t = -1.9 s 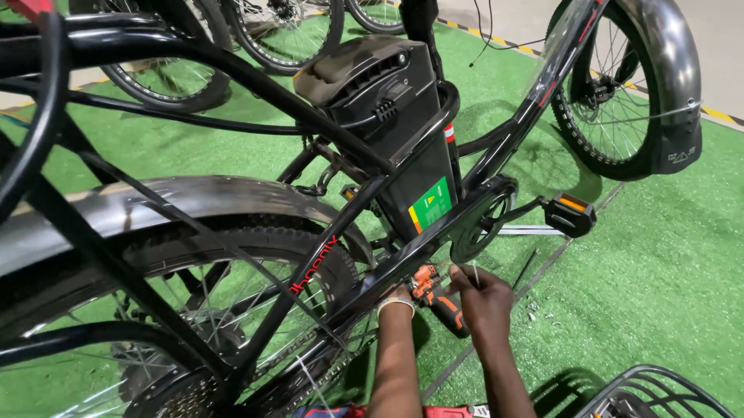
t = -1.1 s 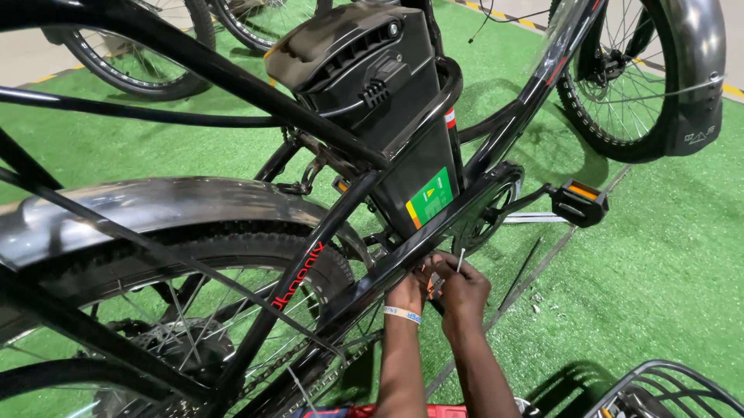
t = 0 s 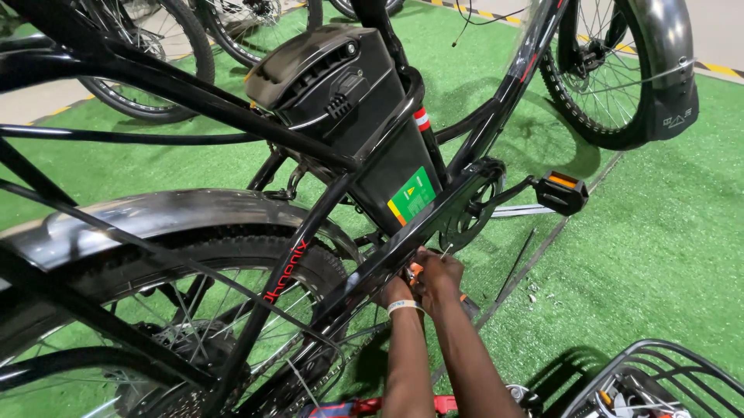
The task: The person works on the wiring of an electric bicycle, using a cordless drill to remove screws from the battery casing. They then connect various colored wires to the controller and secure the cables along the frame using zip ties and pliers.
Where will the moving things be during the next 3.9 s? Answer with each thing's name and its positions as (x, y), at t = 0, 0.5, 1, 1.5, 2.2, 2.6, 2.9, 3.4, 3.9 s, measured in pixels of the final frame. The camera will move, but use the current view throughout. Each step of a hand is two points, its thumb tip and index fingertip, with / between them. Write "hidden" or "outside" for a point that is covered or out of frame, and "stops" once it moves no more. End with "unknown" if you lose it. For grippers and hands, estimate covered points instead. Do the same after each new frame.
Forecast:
white zip tie: (446, 252) (430, 262) hidden hidden hidden hidden (415, 262) (411, 253) (410, 263)
thin black cable: (209, 272) (224, 255) (224, 251) (219, 250) (231, 242) (228, 242) (226, 247) (224, 257) (213, 240)
left hand: (401, 250)/(398, 247) (403, 267)/(406, 262) (410, 309)/(393, 275) (397, 292)/(377, 269) (390, 302)/(373, 266) (385, 296)/(373, 274) (381, 299)/(377, 266) (398, 325)/(379, 296) (365, 255)/(352, 266)
right hand: (424, 251)/(425, 256) (407, 272)/(409, 264) (395, 269)/(388, 267) (408, 274)/(397, 275) (410, 265)/(396, 272) (391, 261)/(392, 274) (386, 282)/(382, 265) (398, 269)/(390, 255) (390, 277)/(385, 261)

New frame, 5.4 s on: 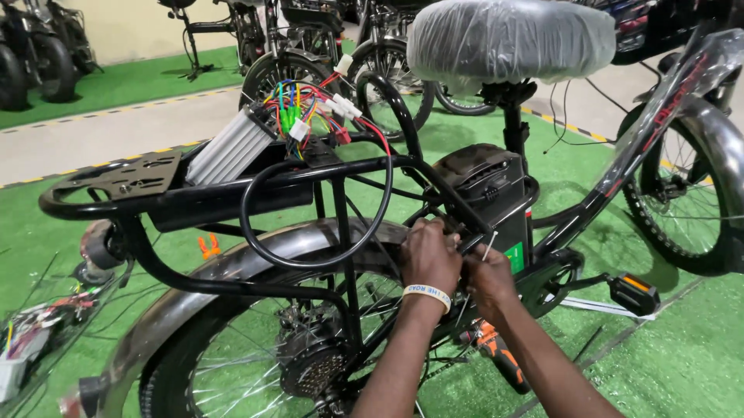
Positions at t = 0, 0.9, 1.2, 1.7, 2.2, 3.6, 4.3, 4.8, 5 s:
white zip tie: (488, 246) (468, 226) (479, 236) (472, 146) (398, 194) hidden hidden hidden (455, 126)
thin black cable: (384, 246) (419, 216) (430, 240) hidden hidden (326, 212) (325, 217) (262, 151) (240, 132)
left hand: (453, 238)/(444, 237) (406, 216)/(406, 217) (399, 214)/(399, 218) (423, 305)/(416, 296) (437, 323)/(425, 307) (258, 205)/(277, 191) (264, 187)/(272, 170) (232, 176)/(233, 137) (206, 141)/(205, 129)
right hand: (467, 261)/(461, 250) (445, 216)/(445, 211) (444, 225)/(443, 221) (438, 164)/(437, 162) (400, 203)/(397, 214) (351, 198)/(333, 203) (348, 203)/(350, 217) (391, 143)/(398, 173) (426, 129)/(432, 143)

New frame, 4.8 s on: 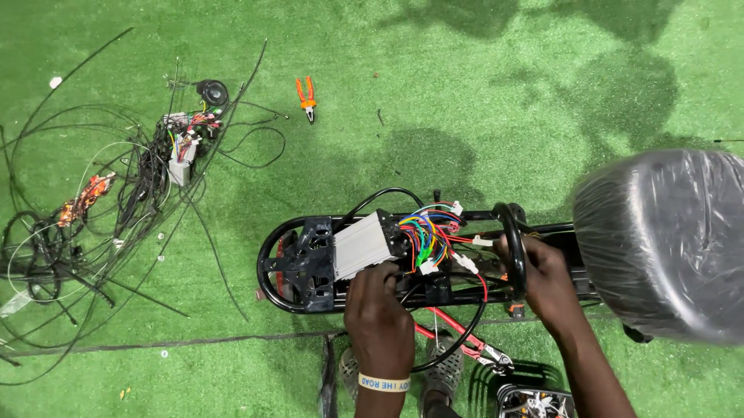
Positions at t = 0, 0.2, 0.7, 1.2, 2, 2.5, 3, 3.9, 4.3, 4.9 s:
white zip tie: hidden (548, 305) (427, 306) (490, 290) (486, 343) (489, 309) (483, 304) (472, 338) (469, 342) (471, 349)
silver controller with colored wires: (366, 244) (366, 244) (366, 244) (374, 253) (401, 276) (407, 268) (426, 263) (408, 262) (404, 254) (403, 250)
thin black cable: (409, 288) (401, 289) (406, 299) (437, 300) hidden hidden hidden hidden hidden hidden
left hand: (386, 292)/(394, 268) (380, 280)/(381, 271) (399, 308)/(405, 297) (428, 261)/(425, 233) (446, 333)/(437, 303) (453, 244)/(445, 250) (432, 297)/(440, 290) (411, 325)/(409, 332) (406, 314)/(406, 313) (422, 308)/(420, 311)
right hand: (505, 247)/(497, 258) (528, 291)/(526, 296) (411, 312)/(407, 299) (478, 302)/(472, 304) (471, 342)/(460, 334) (478, 318)/(465, 305) (473, 328)/(472, 319) (451, 349)/(452, 330) (454, 348)/(451, 341) (452, 347)/(448, 328)

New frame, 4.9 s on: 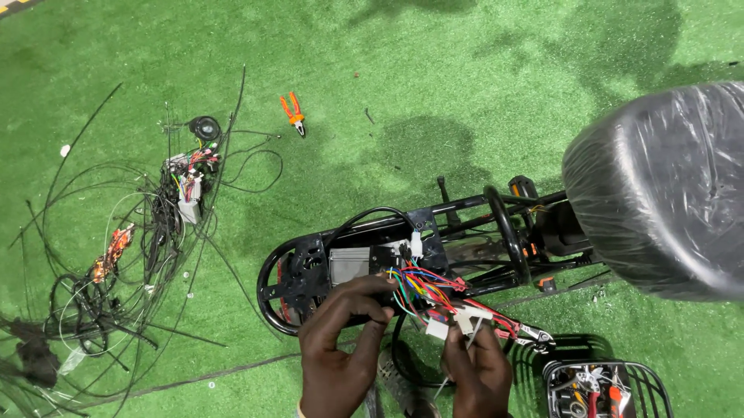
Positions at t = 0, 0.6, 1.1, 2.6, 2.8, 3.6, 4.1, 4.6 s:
white zip tie: (472, 337) (480, 345) (487, 323) (487, 321) (486, 315) (494, 334) (494, 338) (503, 342)
silver controller with colored wires: (358, 265) (370, 272) (390, 265) (381, 268) (386, 266) (377, 269) stops
thin black cable: hidden hidden hidden hidden hidden (460, 338) (455, 330) (455, 314)
left hand: (390, 319)/(384, 324) (430, 266)/(427, 252) (419, 246)/(415, 251) (444, 289)/(454, 280) (439, 301)/(449, 287) (429, 320)/(431, 302) (437, 315)/(436, 300) (435, 306)/(451, 288)
right hand: (452, 339)/(446, 320) (460, 347)/(453, 341) (472, 327)/(462, 321) (467, 331)/(458, 316) (470, 328)/(460, 305) (461, 333)/(461, 312) (455, 340)/(460, 321) (455, 329)/(463, 315)

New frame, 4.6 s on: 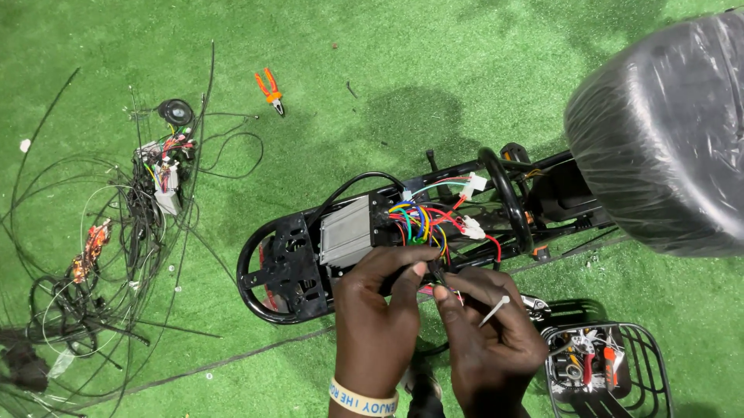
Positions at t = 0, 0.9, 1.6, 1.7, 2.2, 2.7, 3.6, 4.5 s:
white zip tie: (492, 312) (501, 320) (491, 312) (493, 313) (490, 316) (487, 309) (535, 311) (521, 312)
thick black looped cable with red lead: (432, 351) (432, 351) (432, 351) (432, 351) (432, 351) (432, 351) (482, 342) (383, 277)
left hand: (419, 276)/(435, 256) (427, 290)/(438, 277) (428, 270)/(428, 261) (431, 269)/(432, 263) (433, 276)/(434, 271) (422, 270)/(426, 266) (405, 318)/(386, 305) (390, 327)/(368, 287)
right hand: (440, 301)/(449, 285) (446, 308)/(450, 300) (445, 306)/(448, 292) (445, 305)/(449, 293) (446, 302)/(448, 287) (438, 302)/(441, 290) (487, 300)/(489, 275) (486, 308)/(486, 300)

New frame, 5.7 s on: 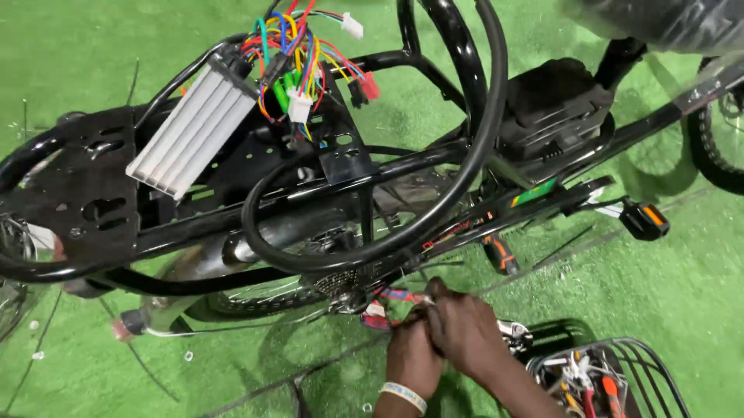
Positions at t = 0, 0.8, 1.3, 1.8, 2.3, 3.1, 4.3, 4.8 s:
white zip tie: (429, 301) (496, 299) (496, 324) (525, 253) (509, 260) (474, 243) (507, 255) (491, 262)
thin black cable: hidden (416, 333) outside (449, 417) (443, 409) (431, 383) (385, 293) (387, 295)
left hand: (434, 331)/(436, 324) (392, 357)/(408, 306) (468, 293)/(445, 267) (416, 279)/(436, 272) (433, 289)/(454, 280) (450, 294)/(456, 292) (468, 257)/(466, 260) (448, 268)/(453, 267)
right hand: (432, 303)/(435, 289) (488, 304)/(484, 302) (479, 336)/(480, 318) (490, 255)/(490, 252) (485, 259)/(485, 270) (473, 250)/(483, 254) (499, 273)/(503, 277) (461, 270)/(467, 261)

